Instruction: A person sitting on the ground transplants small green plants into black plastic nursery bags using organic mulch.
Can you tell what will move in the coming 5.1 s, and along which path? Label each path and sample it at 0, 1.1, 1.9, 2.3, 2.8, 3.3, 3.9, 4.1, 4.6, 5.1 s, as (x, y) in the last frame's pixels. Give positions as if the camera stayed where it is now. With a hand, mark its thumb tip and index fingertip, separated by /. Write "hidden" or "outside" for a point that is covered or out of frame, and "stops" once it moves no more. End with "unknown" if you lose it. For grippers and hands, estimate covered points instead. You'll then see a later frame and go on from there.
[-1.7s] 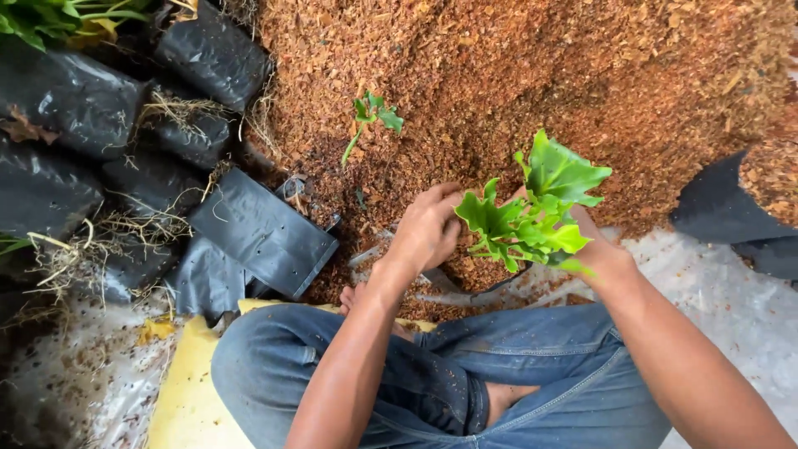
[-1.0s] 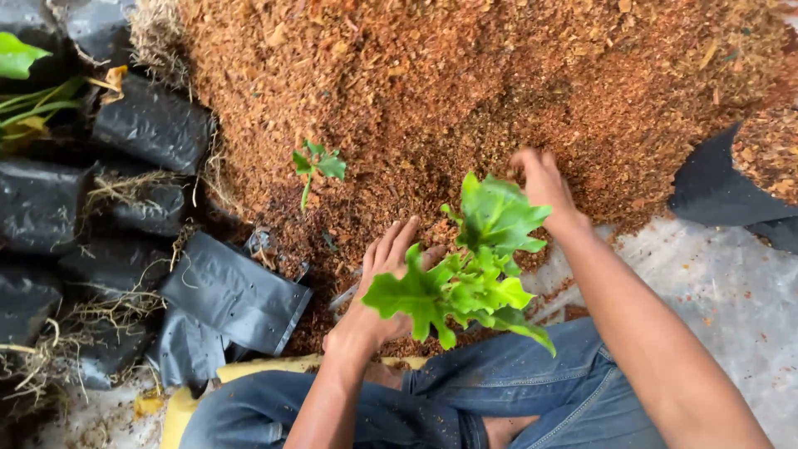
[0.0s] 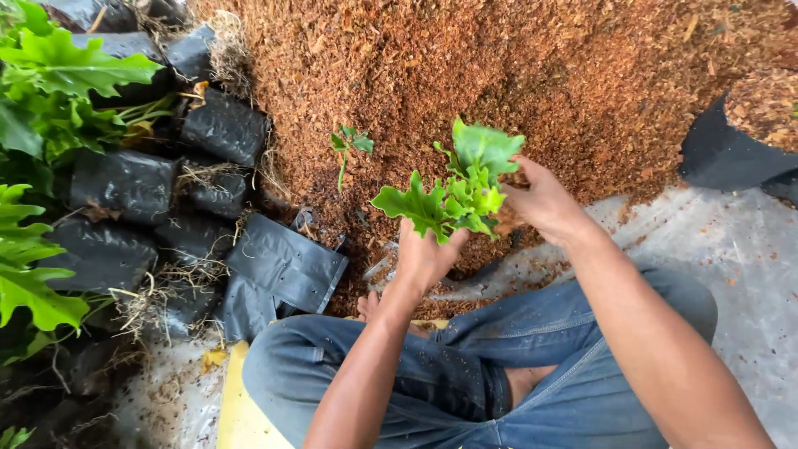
leafy green seedling: (459, 187) (447, 159) (455, 177) (456, 196) (477, 237) (491, 260) (495, 267) (491, 255) (459, 199) (459, 199)
black nursery bag filled with mulch: (468, 249) (468, 249) (468, 249) (468, 249) (468, 249) (468, 249) (468, 249) (468, 249) (468, 249) (448, 248)
left hand: (460, 235)/(451, 215) (462, 202)/(457, 178) (452, 221)/(458, 213) (455, 244)/(454, 243) (486, 271)/(469, 225) (502, 289)/(500, 248) (500, 292)/(496, 246) (496, 283)/(490, 242) (413, 204)/(402, 196) (427, 213)/(426, 211)
right hand: (487, 192)/(490, 166) (449, 270)/(448, 247) (485, 232)/(486, 217) (524, 200)/(521, 179) (484, 204)/(501, 180) (469, 193)/(458, 173) (437, 224)/(430, 212) (461, 200)/(463, 194) (464, 214)/(457, 178) (460, 201)/(445, 188)

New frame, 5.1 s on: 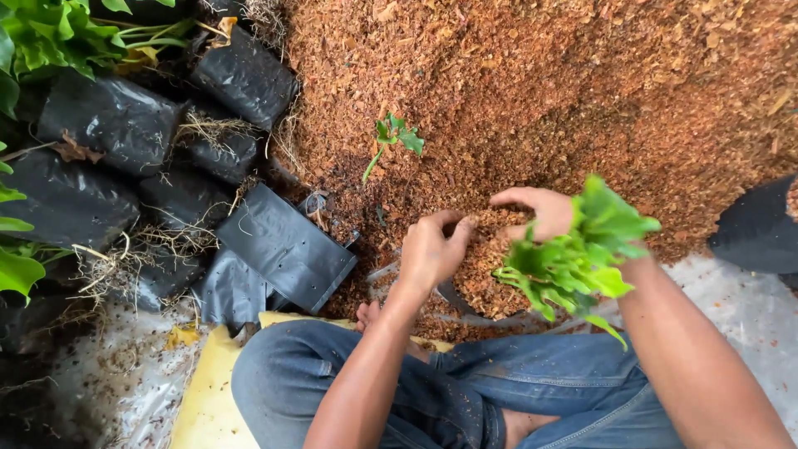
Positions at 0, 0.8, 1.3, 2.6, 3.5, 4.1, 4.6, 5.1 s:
black nursery bag filled with mulch: (489, 272) (496, 278) (511, 296) (502, 313) (489, 278) (490, 293) (499, 294) (498, 286)
left hand: (476, 228)/(470, 222) (469, 235)/(466, 215) (489, 287)/(493, 273) (491, 313)/(486, 309) (460, 271)/(461, 285) (465, 273)/(449, 289) (491, 318)/(478, 329) (489, 315)/(479, 325)
right hand: (514, 223)/(494, 201) (508, 242)/(495, 220) (548, 274)/(545, 262) (546, 324)/(523, 300) (484, 336)/(468, 288) (519, 348)/(492, 309) (544, 336)/(514, 307) (570, 308)/(537, 281)

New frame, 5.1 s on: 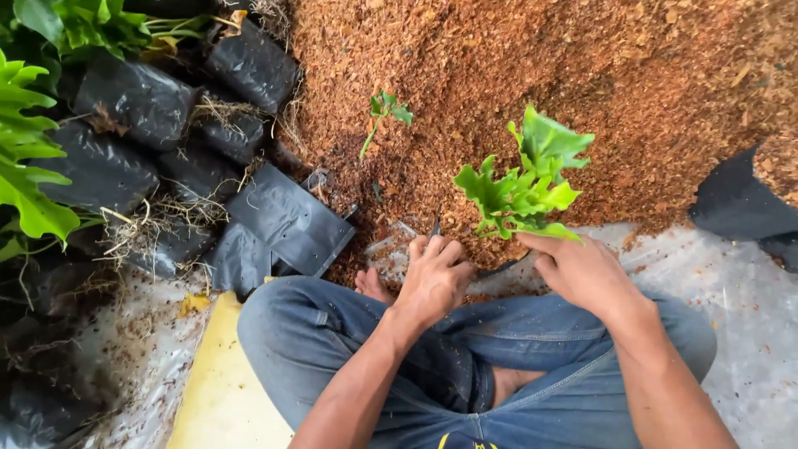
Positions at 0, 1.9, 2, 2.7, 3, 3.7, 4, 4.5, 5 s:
left hand: (473, 266)/(465, 277) (467, 242)/(461, 245) (441, 222)/(436, 205) (448, 232)/(439, 213) (448, 232)/(440, 215) (449, 236)/(439, 219) stops
right hand: (545, 259)/(518, 240) (529, 177)/(503, 171) (538, 161)/(507, 163) (535, 195)/(502, 152) (525, 207)/(494, 169) (532, 232)/(526, 227) (524, 251)/(514, 236) (510, 254)/(496, 232) (493, 230)/(489, 218)

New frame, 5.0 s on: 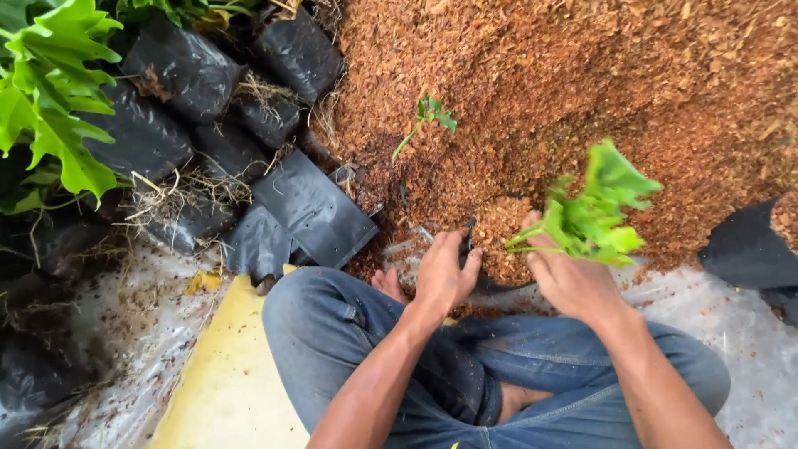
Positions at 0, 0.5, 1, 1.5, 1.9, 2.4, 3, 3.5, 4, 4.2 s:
black nursery bag filled with mulch: (506, 249) (506, 251) (509, 243) (516, 240) (514, 240) (509, 243) (510, 241) (503, 240) (508, 266) (508, 266)
left hand: (479, 252)/(468, 234) (479, 251)/(467, 232) (463, 237)/(470, 235) (465, 239)/(470, 234) (466, 239)/(473, 234) (466, 239)/(473, 232) (466, 240)/(470, 231) (465, 263)/(482, 244) (467, 263)/(477, 255) (468, 262)/(472, 258)
right hand: (530, 249)/(523, 237) (552, 262)/(545, 250) (473, 289)/(492, 248) (525, 199)/(500, 190) (527, 183)/(504, 175) (517, 199)/(493, 205) (496, 236)/(480, 230) (529, 298)/(498, 266) (543, 297)/(523, 270) (545, 293)/(522, 274)

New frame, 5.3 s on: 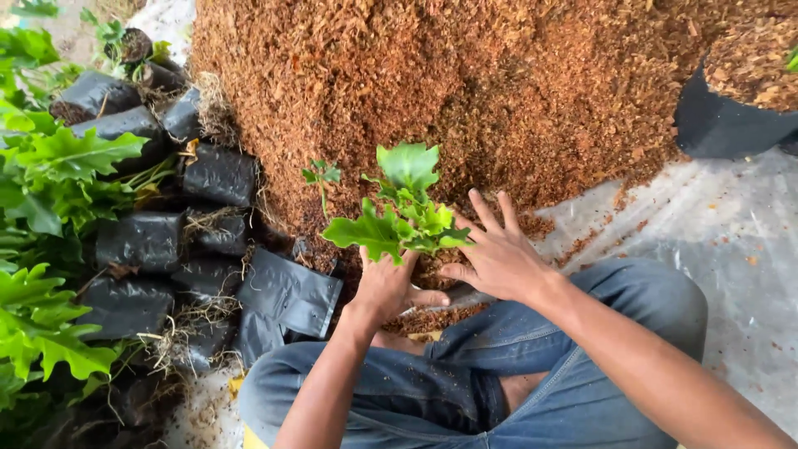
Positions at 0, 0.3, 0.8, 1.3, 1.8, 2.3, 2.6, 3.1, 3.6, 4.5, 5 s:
black nursery bag filled with mulch: (430, 268) (430, 268) (430, 268) (430, 268) (430, 268) (433, 256) (435, 255) (435, 257) (436, 274) (447, 251) (451, 246)
left hand: (451, 301)/(419, 244) (469, 298)/(423, 232) (464, 304)/(422, 232) (445, 321)/(418, 273) (441, 289)/(399, 250) (405, 245)/(393, 246) (397, 244)/(389, 250) (396, 242)/(385, 243) (405, 243)/(400, 238) (398, 223)/(401, 207) (415, 255)/(413, 234)
right hand: (436, 271)/(455, 242) (440, 264)/(450, 235) (451, 277)/(452, 242) (452, 304)/(449, 279) (458, 277)/(460, 265) (474, 237)/(484, 218) (474, 237)/(485, 225) (515, 262)/(522, 269) (515, 167)/(531, 129) (462, 172)/(429, 184) (458, 245)/(455, 209)

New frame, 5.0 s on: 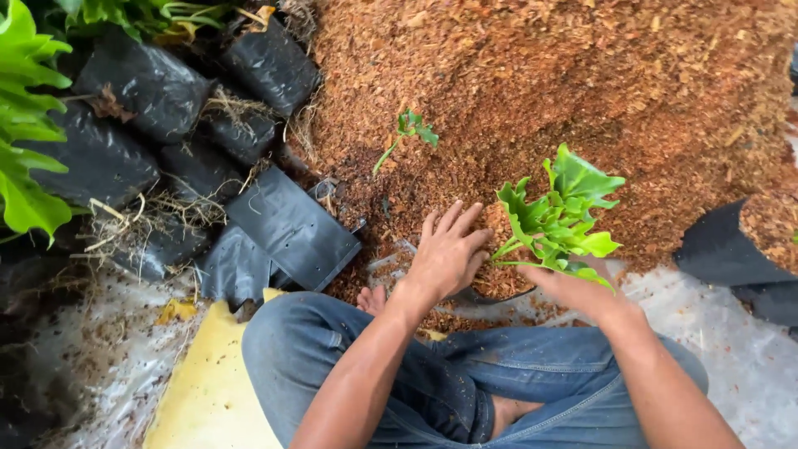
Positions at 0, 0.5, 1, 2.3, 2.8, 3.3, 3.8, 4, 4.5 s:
leafy green seedling: (559, 218) (559, 218) (559, 218) (559, 218) (527, 194) (509, 176) (503, 168) (504, 175) (529, 209)
black nursery bag filled with mulch: (499, 259) (489, 279) (494, 277) (480, 273) stops
left hand: (484, 255)/(486, 233) (483, 258)/(476, 252) (500, 266)/(502, 247) (535, 281)/(506, 224) (525, 235)/(514, 200) (511, 215)/(504, 192) (510, 206)/(489, 191) (519, 215)/(493, 196) (505, 294)/(479, 240)
right hand: (526, 262)/(533, 228) (522, 265)/(538, 249) (530, 234)/(538, 212) (538, 269)/(536, 268) (515, 241)/(521, 207) (543, 262)/(538, 234) (476, 272)/(486, 247) (506, 287)/(505, 274) (525, 297)/(517, 277)

